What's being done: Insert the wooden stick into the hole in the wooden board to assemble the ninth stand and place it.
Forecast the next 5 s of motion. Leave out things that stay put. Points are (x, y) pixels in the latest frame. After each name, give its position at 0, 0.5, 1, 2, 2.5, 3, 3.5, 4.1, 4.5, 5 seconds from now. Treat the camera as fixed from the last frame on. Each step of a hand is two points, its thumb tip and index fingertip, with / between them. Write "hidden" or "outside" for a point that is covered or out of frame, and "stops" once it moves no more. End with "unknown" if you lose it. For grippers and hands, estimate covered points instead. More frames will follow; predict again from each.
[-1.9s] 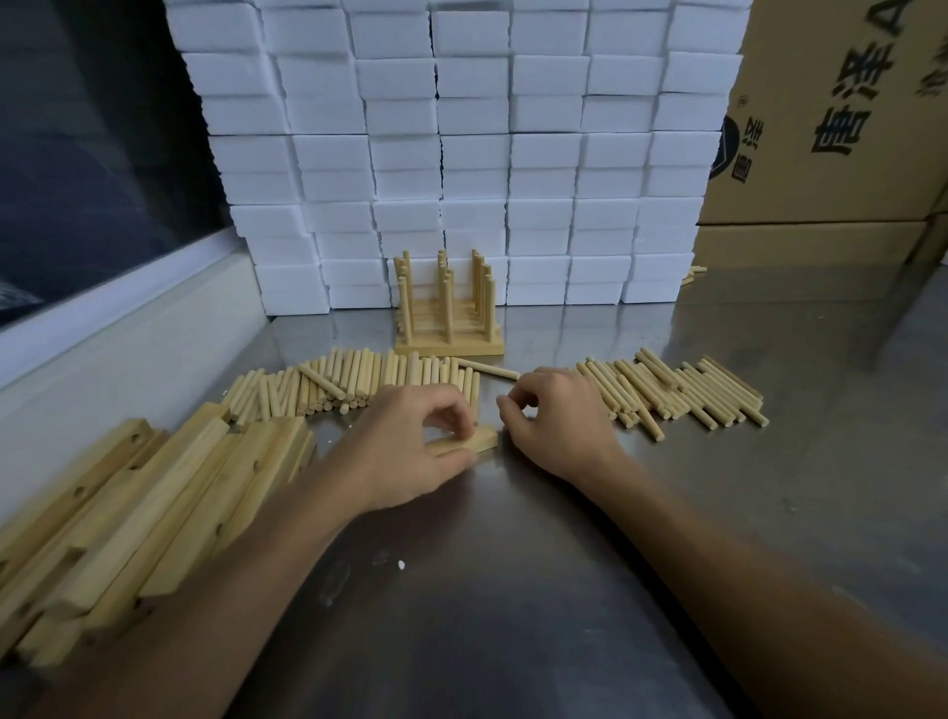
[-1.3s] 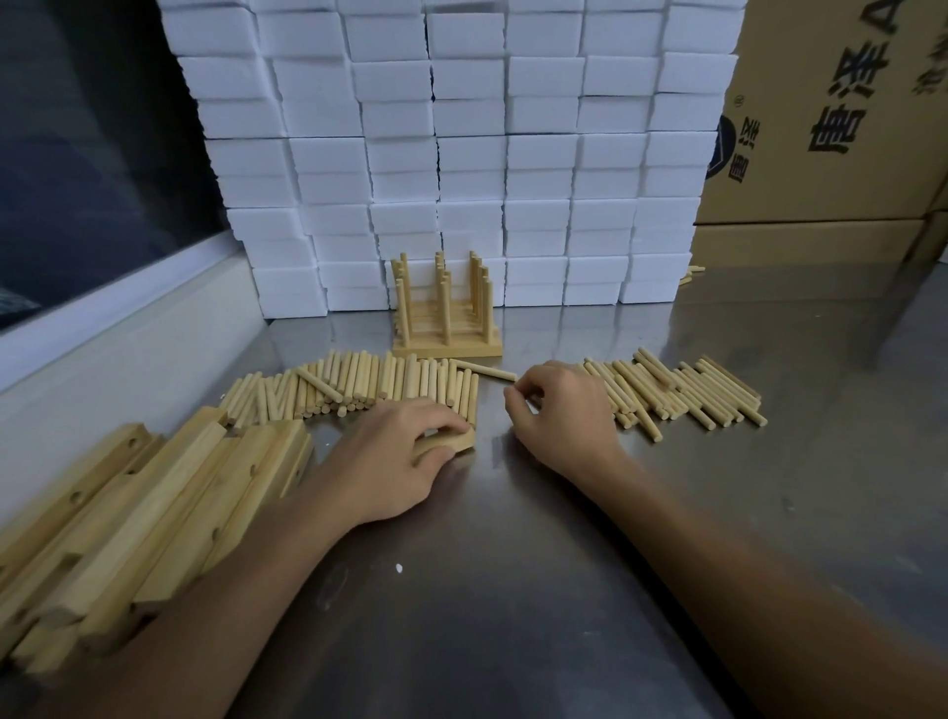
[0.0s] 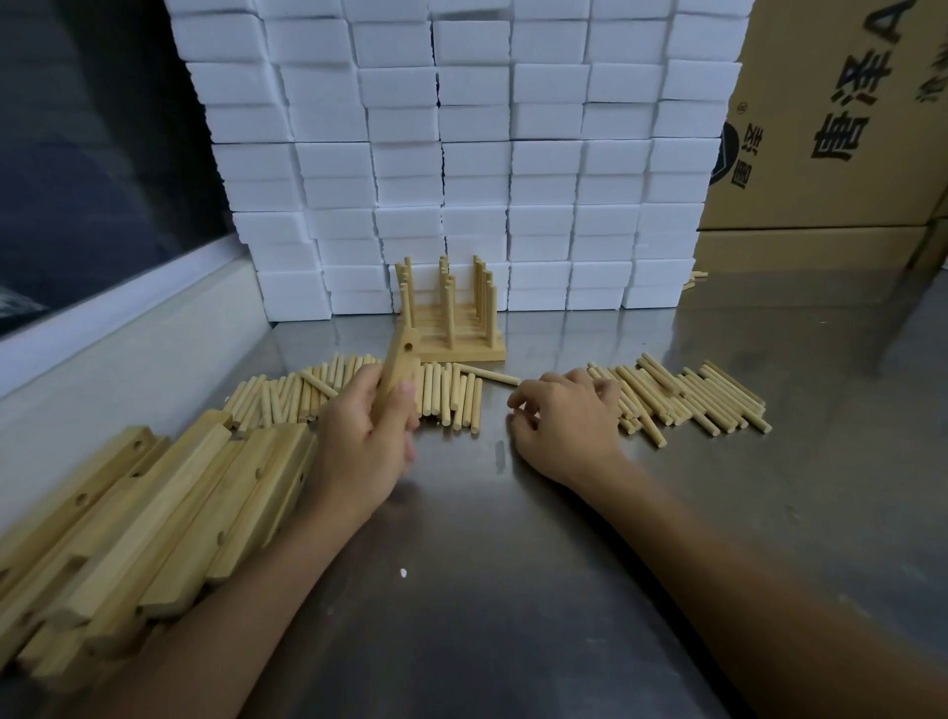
wooden board with holes: (393, 388) (401, 429) (406, 428) (417, 430) (425, 426) (432, 423) (449, 423) (441, 423) (434, 421) (424, 445)
round wooden stick: (529, 409) (531, 386) (538, 377) (541, 358) (484, 390) (493, 399) (497, 392) (499, 402) (505, 405) (497, 379)
left hand: (404, 377)/(412, 401) (410, 382)/(428, 405) (420, 386)/(432, 407) (436, 394)/(448, 411) (449, 403)/(459, 409) (455, 414)/(446, 441) (465, 424)/(453, 430) (453, 423)/(442, 446) (451, 420)/(453, 441) (436, 397)/(454, 416)
right hand: (514, 403)/(507, 395) (518, 368)/(518, 365) (521, 371)/(526, 364) (529, 355)/(526, 321) (474, 390)/(470, 374) (477, 397)/(489, 393) (497, 374)/(498, 412) (494, 396)/(485, 391) (491, 395)/(484, 388) (472, 375)/(482, 372)

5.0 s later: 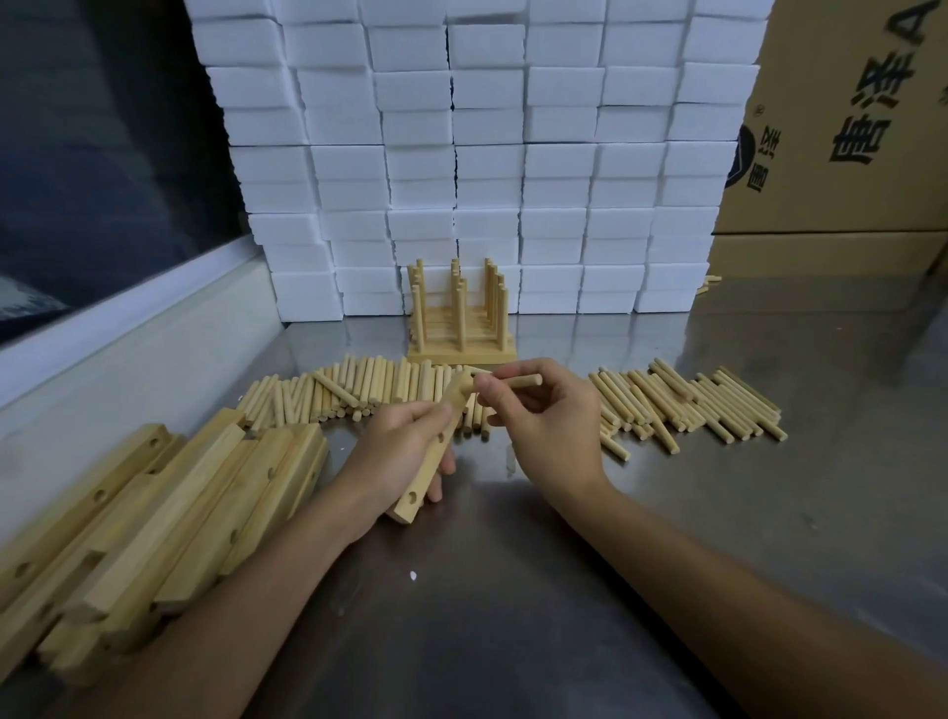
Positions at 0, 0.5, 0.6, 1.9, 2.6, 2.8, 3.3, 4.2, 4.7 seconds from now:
wooden board with holes: (434, 448) (400, 431) (391, 425) (389, 427) (418, 415) (419, 415) (421, 416) (421, 416) (444, 428)
round wooden stick: (508, 383) (423, 336) (400, 329) (376, 330) (394, 323) (404, 327) (402, 326) (405, 327) (458, 336)
round wooden stick: hidden hidden hidden (487, 381) (502, 406) (515, 407) (505, 383) (520, 394) (493, 387)
left hand: (446, 399)/(464, 419) (398, 383)/(432, 403) (385, 379)/(421, 393) (381, 383)/(418, 391) (406, 371)/(440, 379) (409, 373)/(443, 380) (411, 375)/(445, 382) (414, 373)/(445, 382) (448, 385)/(490, 399)
right hand: (484, 379)/(493, 376) (491, 400)/(476, 388) (479, 411)/(474, 390) (488, 389)/(501, 422) (473, 395)/(501, 419) (487, 393)/(505, 417) (501, 391)/(495, 371) (504, 396)/(495, 388) (485, 380)/(471, 400)

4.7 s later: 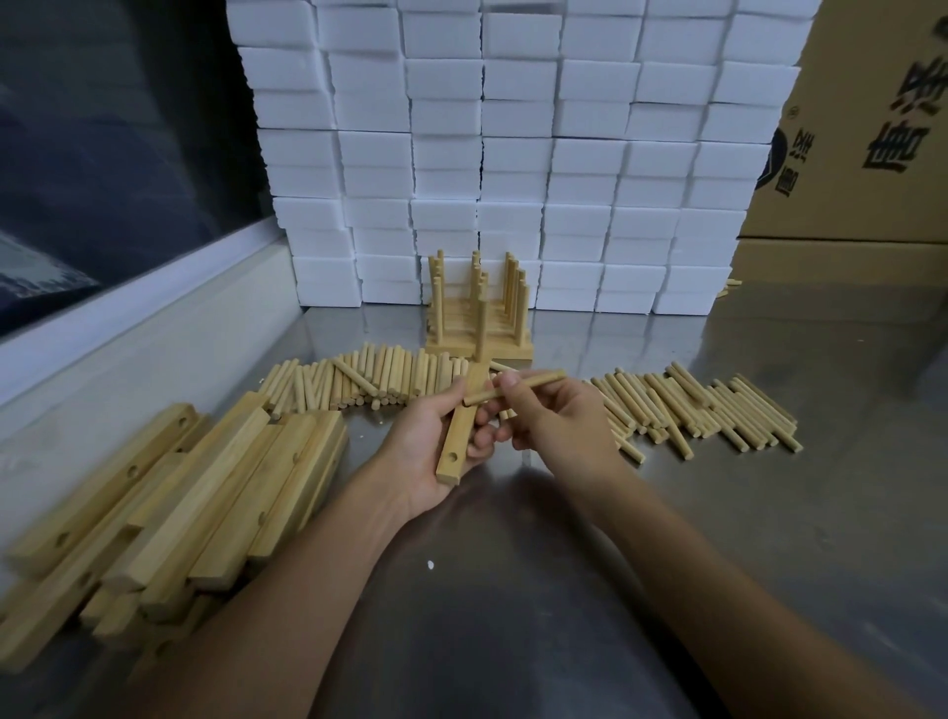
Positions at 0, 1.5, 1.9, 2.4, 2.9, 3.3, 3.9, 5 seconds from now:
wooden board with holes: (462, 422) (467, 434) (468, 436) (468, 433) (469, 434) (450, 419) (445, 418) (440, 418)
round wooden stick: (480, 332) (499, 334) (512, 338) (507, 334) (505, 329) (450, 323) (431, 323) (420, 320)
round wooden stick: (514, 385) (479, 375) (486, 370) (482, 372) (486, 370) (451, 360) (438, 363) (432, 359)
left hand: (468, 380)/(509, 395) (474, 391)/(503, 408) (479, 393)/(508, 411) (478, 400)/(493, 416) (477, 394)/(502, 407) (452, 387)/(478, 394) (453, 392)/(471, 391) (428, 375)/(455, 383)
right hand: (507, 378)/(491, 397) (471, 378)/(482, 391) (473, 372)/(492, 405) (476, 378)/(495, 404) (478, 381)/(492, 415) (525, 385)/(529, 403) (574, 414)/(573, 400) (519, 375)/(527, 423)

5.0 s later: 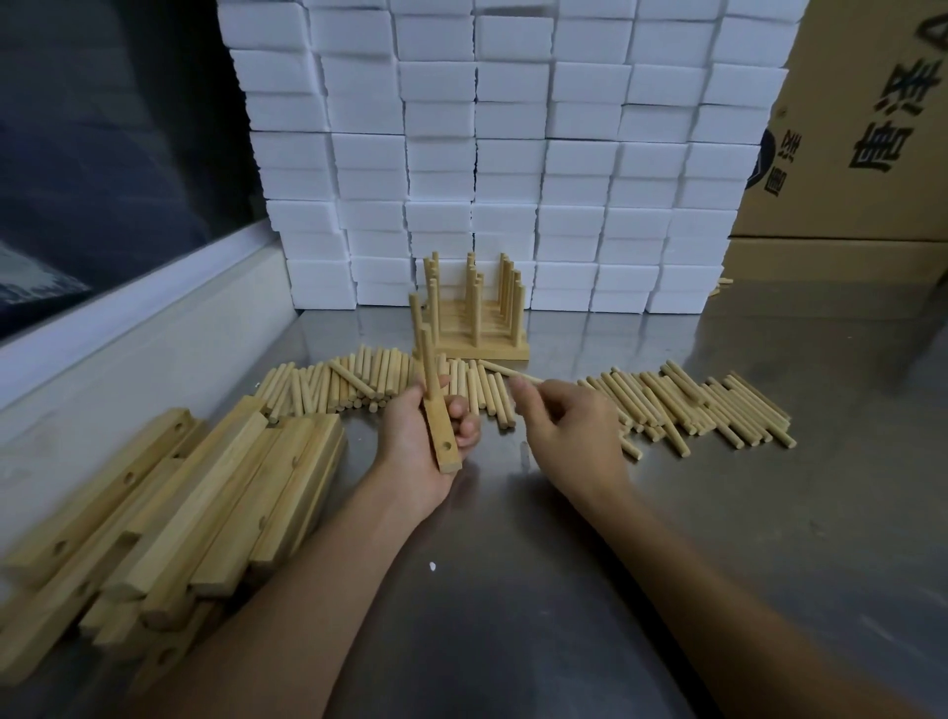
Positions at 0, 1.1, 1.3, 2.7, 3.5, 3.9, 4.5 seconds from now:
wooden board with holes: (438, 420) (438, 421) (438, 422) (462, 456) (455, 418) (456, 420) (443, 398)
round wooden stick: (418, 322) (429, 326) (430, 328) (467, 329) (476, 335) (470, 335) (419, 324)
round wooden stick: (430, 360) (441, 365) (442, 366) (482, 353) (480, 371) (478, 371) (457, 342)
round wooden stick: (554, 411) (474, 406) (458, 400) hidden (484, 417) (485, 418) (497, 374)
left hand: (426, 376)/(453, 384) (423, 369)/(477, 384) (425, 373)/(471, 384) (452, 402)/(453, 424) (454, 381)/(482, 407) (453, 384)/(491, 398) (424, 368)/(478, 391)
right hand: (518, 375)/(526, 423) (467, 388)/(462, 407) (444, 401)/(455, 414) (444, 365)/(489, 425) (471, 371)/(518, 405) (481, 370)/(516, 410) (465, 430)/(488, 435)

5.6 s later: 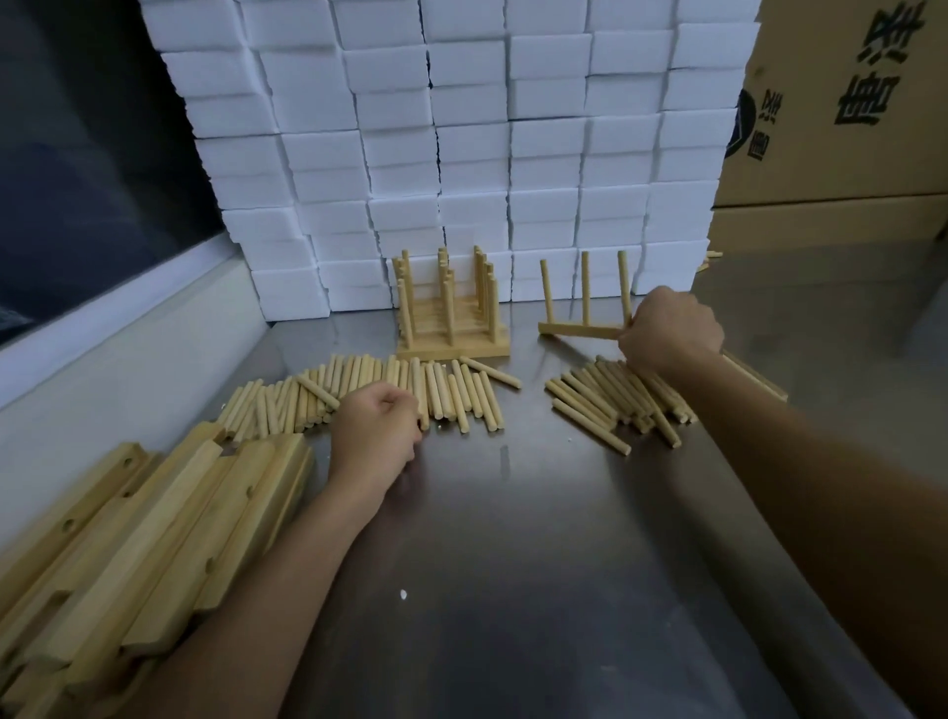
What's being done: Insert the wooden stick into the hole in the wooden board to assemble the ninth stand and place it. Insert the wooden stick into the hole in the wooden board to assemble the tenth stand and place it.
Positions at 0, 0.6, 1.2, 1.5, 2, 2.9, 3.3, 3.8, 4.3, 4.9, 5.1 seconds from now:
wooden board with holes: (587, 331) (561, 307) (542, 300) stops
round wooden stick: (548, 292) (529, 271) (510, 269) stops
round wooden stick: (585, 288) (567, 271) (546, 266) stops
round wooden stick: (625, 288) (601, 273) (578, 265) stops
wooden board with holes: hidden hidden hidden hidden (245, 523) (257, 529) (265, 518) (316, 470) (429, 438) (458, 428) (455, 417)
left hand: (398, 401)/(418, 409) (406, 392)/(419, 402) (409, 392)/(422, 401) (410, 395)/(424, 402) (412, 395)/(424, 404) (309, 465)/(270, 420) (314, 467)/(281, 427) (364, 408)/(348, 416) (461, 391)/(468, 371) (497, 409)/(474, 377) (484, 403)/(471, 384)
right hand: (636, 331)/(644, 328) (609, 313)/(607, 307) (577, 308)/(582, 305) (575, 302)/(580, 299) (563, 293)/(573, 278) (581, 359)/(578, 353) (579, 362)/(576, 354) (578, 362)/(575, 354) (578, 362)/(574, 356) (571, 360)/(568, 357) (567, 361)/(564, 357)

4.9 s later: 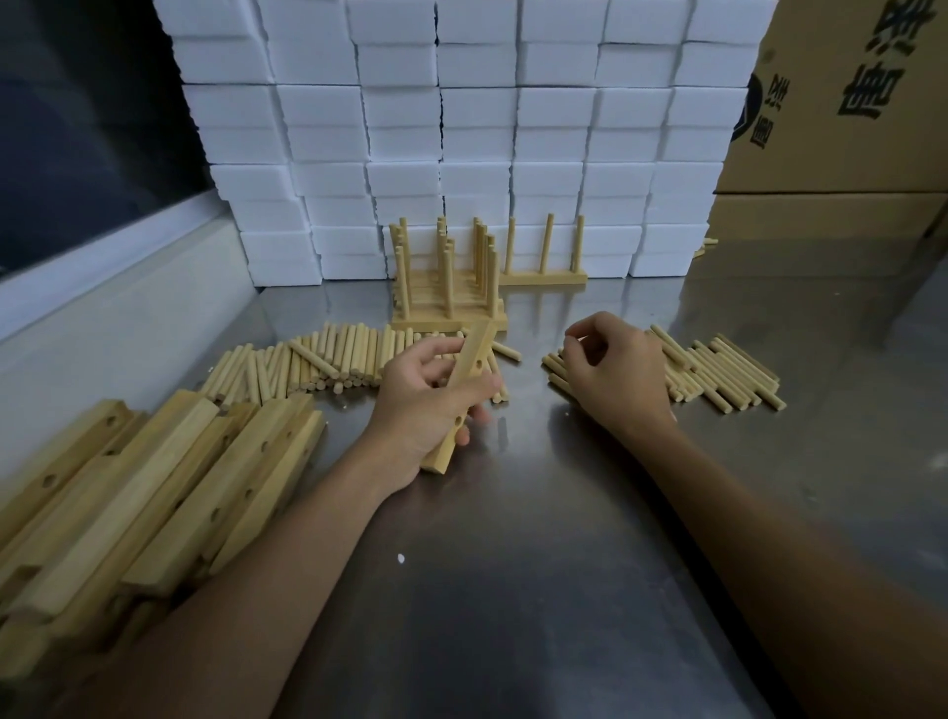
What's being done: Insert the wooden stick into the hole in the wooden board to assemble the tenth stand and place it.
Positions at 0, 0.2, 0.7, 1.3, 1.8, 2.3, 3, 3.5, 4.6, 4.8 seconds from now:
wooden board with holes: (458, 397) (455, 386) (435, 369) (440, 370) (446, 372) (449, 376) (456, 377) (472, 380) (464, 391) (465, 393)
round wooden stick: hidden hidden hidden (566, 369) (537, 352) (558, 337) (549, 342) (535, 354) (531, 367) (533, 370)
left hand: (497, 379)/(475, 348) (484, 374)/(471, 354) (432, 338)/(459, 345) (454, 350)/(467, 349) (456, 345)/(470, 344) (462, 358)/(469, 355) (468, 361)/(476, 352) (486, 375)/(500, 343) (482, 388)/(480, 376) (481, 392)/(477, 373)
right hand: (572, 335)/(568, 332) (568, 336)/(564, 332) (557, 346)/(559, 342) (545, 368)/(559, 372) (511, 335)/(525, 333) (540, 327)/(545, 326) (538, 340)/(538, 297) (526, 348)/(522, 329) (522, 358)/(520, 368) (523, 360)/(512, 382)

